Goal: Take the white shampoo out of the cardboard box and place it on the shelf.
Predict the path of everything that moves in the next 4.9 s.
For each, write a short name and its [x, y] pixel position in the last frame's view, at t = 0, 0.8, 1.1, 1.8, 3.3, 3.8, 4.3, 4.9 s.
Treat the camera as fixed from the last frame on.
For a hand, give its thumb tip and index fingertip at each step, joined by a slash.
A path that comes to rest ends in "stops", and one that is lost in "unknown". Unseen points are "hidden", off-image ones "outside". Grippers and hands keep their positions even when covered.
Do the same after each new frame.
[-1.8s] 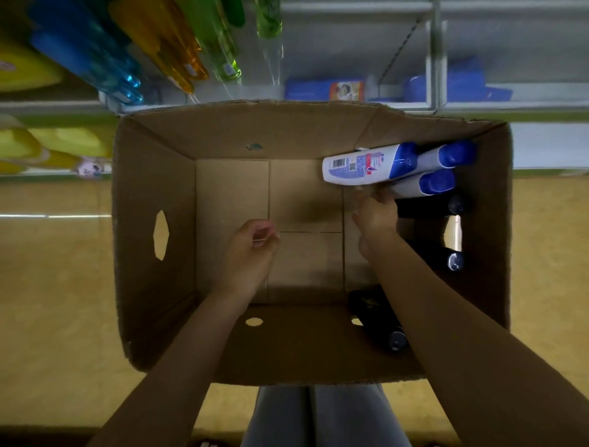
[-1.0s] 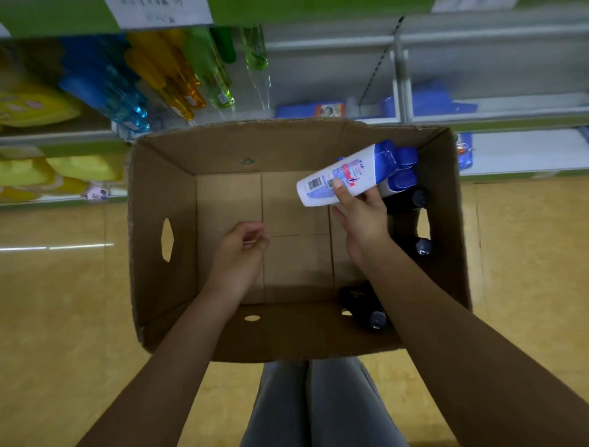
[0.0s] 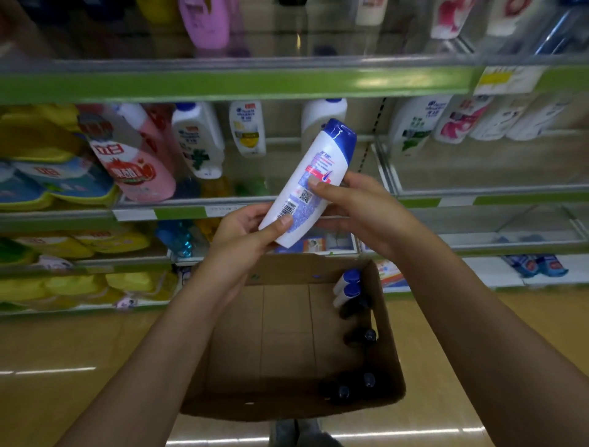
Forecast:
white shampoo bottle with blue cap: [310, 183] [323, 82] [335, 49] [392, 83] outside outside outside outside
left hand: [292, 217]/[289, 205] [338, 151]/[296, 111] [312, 124]/[306, 110] [384, 149]/[368, 116] [470, 19]/[464, 2] [477, 9]/outside [472, 13]/outside [471, 6]/outside
right hand: [308, 183]/[306, 182] [314, 22]/[310, 40] outside [432, 22]/[406, 18] outside outside outside outside

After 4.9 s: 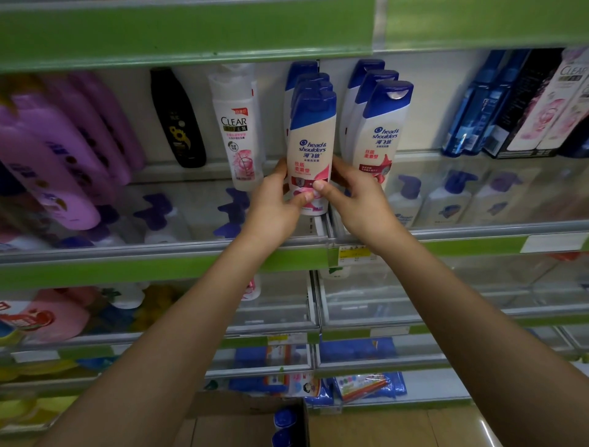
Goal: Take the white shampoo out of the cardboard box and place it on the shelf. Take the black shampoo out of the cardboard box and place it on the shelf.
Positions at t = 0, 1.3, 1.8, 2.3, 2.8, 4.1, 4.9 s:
left hand: [317, 190]/[304, 157] [238, 255]/[228, 221] [121, 442]/[128, 410] outside outside outside outside
right hand: [314, 181]/[318, 155] [296, 219]/[319, 191] [192, 393]/[207, 369] outside outside [77, 428]/[108, 392] outside

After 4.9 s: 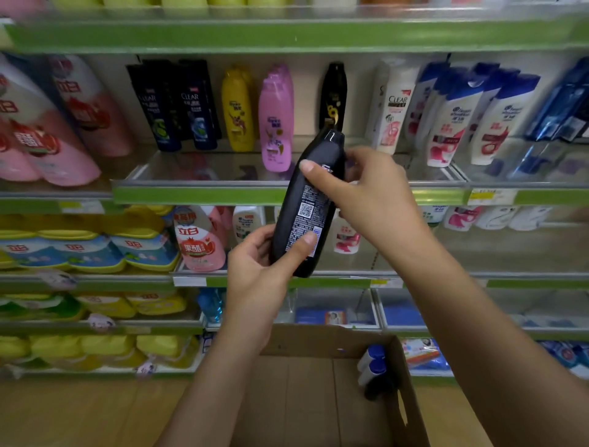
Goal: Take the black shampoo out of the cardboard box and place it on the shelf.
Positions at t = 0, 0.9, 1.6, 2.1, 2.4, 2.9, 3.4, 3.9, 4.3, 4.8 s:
black sunflower shampoo bottle: [309, 203] [290, 189] [332, 155] [340, 118] [338, 116] [340, 107] [336, 106] [337, 108] [336, 108] [339, 104]
left hand: [315, 236]/[301, 224] [306, 233]/[287, 215] [321, 192]/[320, 175] [338, 149]/[330, 140] [332, 144]/[326, 136] [334, 137]/[330, 129] [329, 135]/[324, 128] [330, 135]/[325, 127] [333, 138]/[328, 129] [338, 146]/[322, 127]
right hand: [301, 158]/[319, 163] [300, 171]/[297, 150] [343, 144]/[340, 124] [346, 111]/[345, 101] [343, 113]/[344, 96] [345, 102]/[345, 91] [340, 102]/[340, 91] [341, 103]/[341, 94] [339, 104]/[342, 95] [346, 119]/[361, 109]

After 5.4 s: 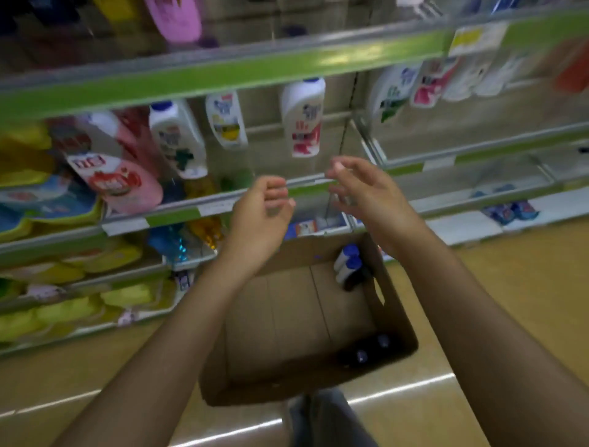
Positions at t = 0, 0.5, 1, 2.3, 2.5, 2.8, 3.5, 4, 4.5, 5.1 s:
black sunflower shampoo bottle: [354, 356] [354, 356] [347, 347] [302, 291] [291, 261] [255, 207] [213, 107] [176, 82] [146, 85] outside
left hand: [292, 197]/[286, 182] [304, 326]/[304, 317] [299, 354]/[301, 346] [298, 311]/[287, 294] [288, 287]/[279, 272] [262, 247]/[258, 235] [267, 192]/[246, 145] [247, 201]/[217, 153] [214, 204]/[218, 168] [277, 53]/[264, 22]
right hand: [335, 166]/[328, 163] [347, 289]/[343, 286] [346, 350]/[346, 344] [314, 256]/[307, 258] [290, 211]/[292, 210] [271, 144]/[270, 142] [230, 85]/[218, 75] [216, 79]/[203, 61] [216, 78]/[197, 54] outside

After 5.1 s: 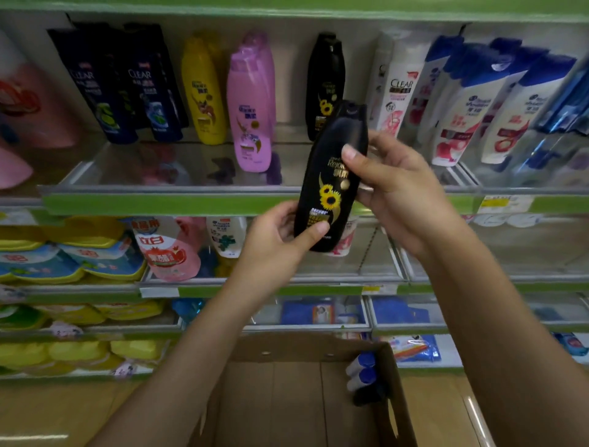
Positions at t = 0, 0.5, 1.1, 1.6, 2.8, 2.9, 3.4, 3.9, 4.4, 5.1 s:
black sunflower shampoo bottle: [331, 177] [332, 116] [331, 109] stops
black sunflower shampoo bottle: outside outside outside outside outside outside outside outside outside [341, 423]
left hand: [326, 225]/[321, 203] [329, 164]/[320, 144] [327, 152]/[320, 134] [329, 148]/[322, 130] [346, 206]/[334, 180] [347, 234]/[337, 208] [315, 390]/[309, 365] outside/[313, 435] outside/[310, 439] [315, 419]/[303, 390]
right hand: [344, 155]/[336, 140] [337, 103]/[339, 84] [335, 101]/[341, 73] [337, 97]/[340, 73] [366, 177]/[388, 146] [368, 209]/[389, 177] [377, 379]/[383, 353] outside outside [355, 422]/[347, 406]

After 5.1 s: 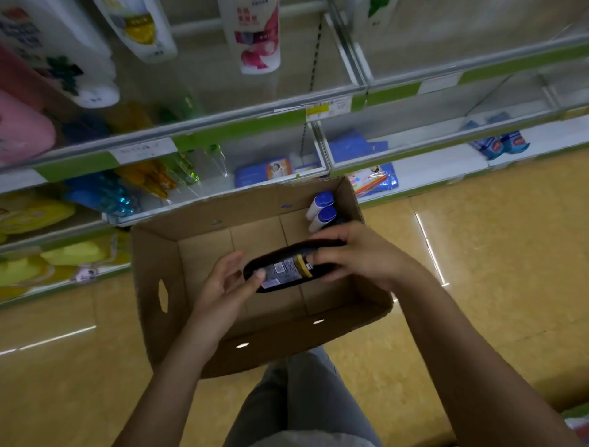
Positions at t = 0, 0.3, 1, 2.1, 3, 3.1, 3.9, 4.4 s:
black sunflower shampoo bottle: [294, 265] [277, 244] hidden hidden hidden hidden hidden hidden
left hand: [264, 268]/[248, 244] [239, 242]/[247, 242] unknown
right hand: [309, 259]/[300, 247] [302, 217]/[285, 203] outside unknown

